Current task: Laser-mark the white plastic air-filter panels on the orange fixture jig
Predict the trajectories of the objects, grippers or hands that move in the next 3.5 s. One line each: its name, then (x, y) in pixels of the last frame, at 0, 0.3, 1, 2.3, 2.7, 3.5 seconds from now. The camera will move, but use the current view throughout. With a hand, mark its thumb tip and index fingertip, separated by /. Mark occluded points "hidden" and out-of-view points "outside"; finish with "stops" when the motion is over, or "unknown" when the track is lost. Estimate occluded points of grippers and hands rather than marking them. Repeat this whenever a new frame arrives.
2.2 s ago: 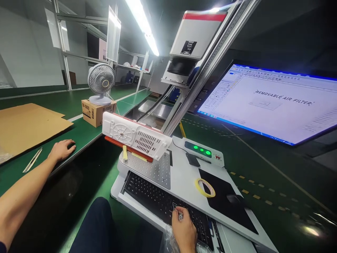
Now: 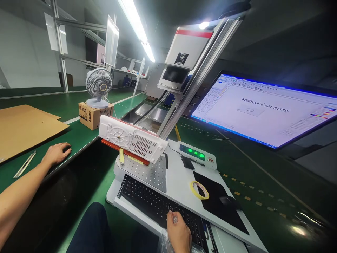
white plastic air-filter panel: (132, 139) (132, 139) (132, 139) (131, 140) (132, 143) (147, 199)
clear plastic bag: (165, 243) (166, 243) (165, 239) (160, 189) (169, 199) outside
left hand: (70, 149)/(70, 147) (70, 148)/(70, 147) (71, 149)/(70, 147) (111, 130)/(106, 128) (107, 132)/(101, 131) (85, 170)/(80, 156)
right hand: (170, 211)/(170, 219) (171, 211)/(170, 218) (171, 211)/(170, 219) (156, 153)/(156, 152) (165, 160)/(163, 159) outside

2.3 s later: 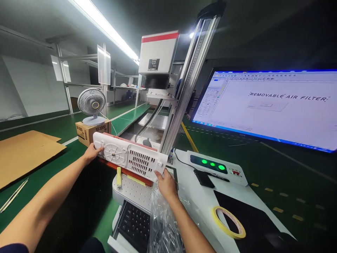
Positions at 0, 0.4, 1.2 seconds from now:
white plastic air-filter panel: (129, 156) (127, 161) (133, 252)
clear plastic bag: (166, 221) (175, 243) hidden
left hand: (105, 148)/(101, 146) (97, 151)/(94, 150) (51, 206)/(58, 184)
right hand: (157, 170)/(157, 169) (163, 181)/(163, 180) outside

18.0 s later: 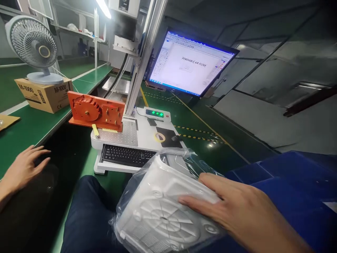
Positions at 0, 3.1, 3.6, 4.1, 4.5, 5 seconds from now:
white plastic air-filter panel: hidden (108, 143) (104, 155) (117, 139) (109, 121) (109, 115)
clear plastic bag: hidden hidden hidden (153, 151) (153, 131) (150, 128)
left hand: (54, 158)/(51, 154) (17, 181)/(25, 164) (9, 178)/(13, 165) (62, 127)/(59, 124) (72, 110)/(68, 108) (71, 105)/(66, 103)

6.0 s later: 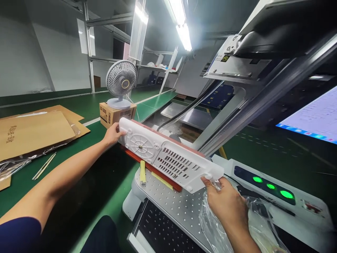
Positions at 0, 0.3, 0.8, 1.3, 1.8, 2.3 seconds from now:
white plastic air-filter panel: (162, 155) (163, 155) (162, 154) (161, 152) (154, 149) (154, 149)
clear plastic bag: (242, 226) (245, 236) (252, 241) (247, 251) outside outside
left hand: (125, 133)/(122, 125) (140, 131)/(145, 126) (150, 127)/(145, 129) (147, 125)/(143, 129) (113, 139)/(112, 132) (93, 151)/(94, 149)
right hand: (205, 176)/(208, 180) (205, 177)/(207, 180) (202, 180)/(208, 181) (201, 180)/(206, 180) outside outside

